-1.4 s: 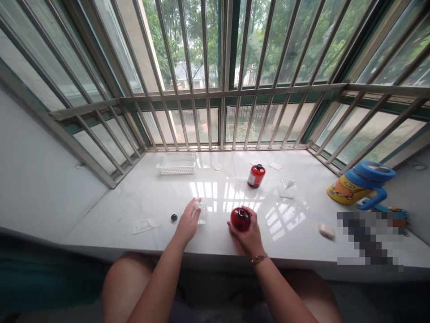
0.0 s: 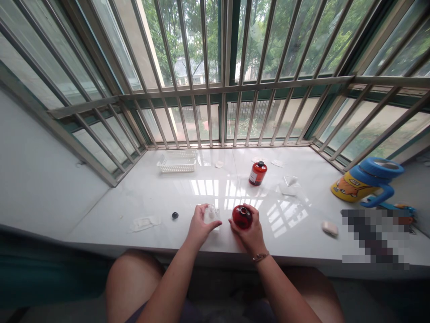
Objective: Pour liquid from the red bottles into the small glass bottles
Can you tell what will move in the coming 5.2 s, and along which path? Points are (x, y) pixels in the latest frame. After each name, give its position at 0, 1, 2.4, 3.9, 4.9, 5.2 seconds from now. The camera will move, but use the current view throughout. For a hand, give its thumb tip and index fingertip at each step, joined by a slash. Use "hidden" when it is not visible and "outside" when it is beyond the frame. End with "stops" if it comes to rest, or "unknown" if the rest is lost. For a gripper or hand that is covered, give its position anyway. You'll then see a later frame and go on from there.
large red bottle: (242, 217) (242, 217) (240, 217) (235, 227) (228, 237) (228, 238)
square clear glass bottle: (212, 220) (212, 220) (209, 221) hidden (255, 240) (256, 239)
white spray pump top: (209, 213) (184, 206) (152, 218) stops
left hand: (221, 221)/(210, 208) (188, 208)/(184, 202) (214, 232)/(206, 205) (244, 242)/(235, 215) (236, 256)/(234, 224) (236, 256)/(235, 224)
right hand: (231, 220)/(244, 206) (232, 220)/(244, 206) (241, 225)/(257, 207) unknown

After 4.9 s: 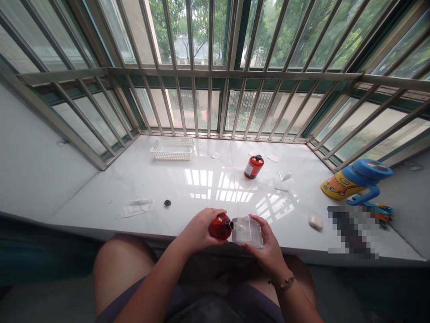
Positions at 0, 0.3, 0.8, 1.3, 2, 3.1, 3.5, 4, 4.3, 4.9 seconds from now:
right hand: (242, 241)/(250, 217) (242, 240)/(250, 216) (241, 238)/(248, 213) (240, 237)/(246, 211) stops

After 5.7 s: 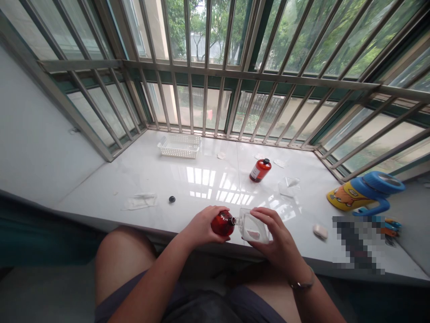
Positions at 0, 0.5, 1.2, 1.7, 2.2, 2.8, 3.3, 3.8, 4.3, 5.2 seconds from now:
square clear glass bottle: (254, 228) (254, 228) (254, 227) (254, 227) (253, 226) (252, 224) (252, 224) (251, 222) (248, 221) (245, 219)
right hand: (252, 234)/(251, 213) (254, 233)/(251, 215) (255, 232)/(250, 215) (256, 231)/(250, 215) (255, 230)/(249, 216) (255, 230)/(247, 217) (257, 230)/(247, 218) (257, 229)/(246, 218) (257, 229)/(243, 219) (257, 226)/(239, 219)

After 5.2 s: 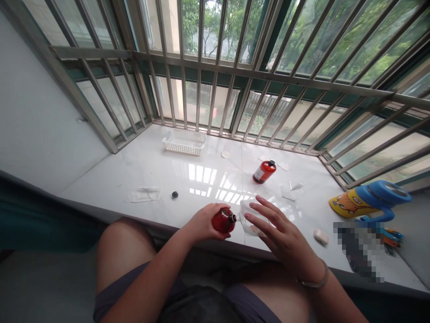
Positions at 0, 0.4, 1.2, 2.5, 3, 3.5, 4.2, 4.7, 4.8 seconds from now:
large red bottle: (224, 221) (223, 221) (222, 221) (221, 220) (220, 220) (214, 214) (218, 206) stops
square clear glass bottle: (251, 219) (250, 220) (243, 218) (238, 217) (236, 216) (241, 221) (256, 217) (280, 218) (280, 218)
small black cap: (175, 195) (175, 195) (175, 195) (175, 195) (175, 195) (175, 195) (175, 195) (188, 189) (200, 194)
left hand: (228, 240)/(230, 209) (228, 239)/(230, 209) (228, 239)/(229, 209) (228, 238)/(229, 208) (228, 238)/(228, 207) (223, 230)/(219, 203) (179, 198)/(177, 187) (189, 191)/(182, 181) (199, 195)/(192, 182)
right hand: (262, 226)/(245, 218) (261, 226)/(244, 217) (258, 223)/(239, 216) (258, 220)/(235, 216) (256, 220)/(233, 216) (240, 227)/(246, 205) (244, 221)/(256, 207) (244, 221)/(253, 208) (233, 223)/(239, 209)

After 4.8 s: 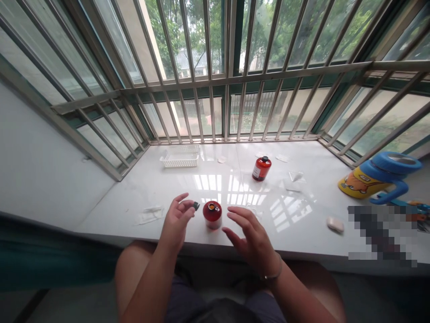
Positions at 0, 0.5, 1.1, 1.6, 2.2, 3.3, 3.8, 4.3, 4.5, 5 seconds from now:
large red bottle: (212, 214) (212, 214) (212, 213) (212, 213) (211, 213) (206, 213) (208, 213) (230, 195) (267, 184) (285, 197)
small black cap: (196, 205) (217, 208) (212, 206) (212, 207) (211, 208) (207, 209) (210, 209) (236, 188) (273, 179) (293, 188)
left hand: (194, 207)/(187, 196) (213, 221)/(202, 199) (217, 220)/(208, 198) (218, 219)/(208, 198) (218, 221)/(207, 198) (213, 220)/(207, 203) (211, 220)/(206, 203) (161, 211)/(164, 202) (150, 209)/(156, 203) (158, 209)/(159, 204)
right hand: (229, 229)/(228, 214) (214, 211)/(212, 207) (217, 213)/(218, 199) (220, 216)/(224, 202) (216, 222)/(220, 202) (209, 214)/(203, 208) (206, 218)/(204, 205) (221, 200)/(233, 181) (254, 187)/(272, 172) (275, 194)/(296, 183)

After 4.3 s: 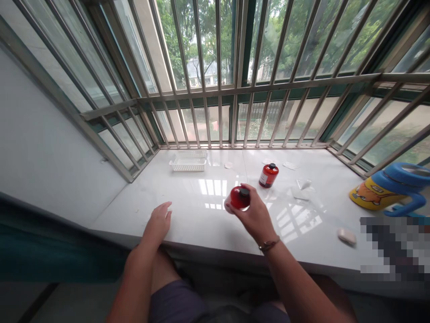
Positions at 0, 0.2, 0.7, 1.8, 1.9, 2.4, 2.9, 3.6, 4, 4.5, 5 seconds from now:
large red bottle: (239, 199) (275, 190) (293, 204) stops
small black cap: (245, 193) (281, 185) (301, 196) stops
white spray pump top: (166, 213) (165, 213) (167, 209) (280, 215) (279, 215) (263, 218) (258, 220) stops
left hand: (170, 212)/(173, 204) (159, 211)/(165, 205) (166, 211)/(168, 205) (251, 234)/(247, 208) (260, 240)/(255, 207) (260, 233)/(257, 208) (258, 235)/(253, 211) (257, 233)/(254, 213) (256, 232)/(254, 213) (256, 232)/(254, 213) (260, 234)/(253, 213)
right hand: (230, 204)/(241, 186) (262, 193)/(279, 179) (283, 201)/(304, 191) (272, 218)/(276, 212) (273, 218)/(276, 212) (260, 224)/(261, 219) (261, 231)/(266, 221) (255, 222)/(262, 215) (254, 224)/(266, 218) (256, 222)/(263, 218) (252, 227)/(263, 217)

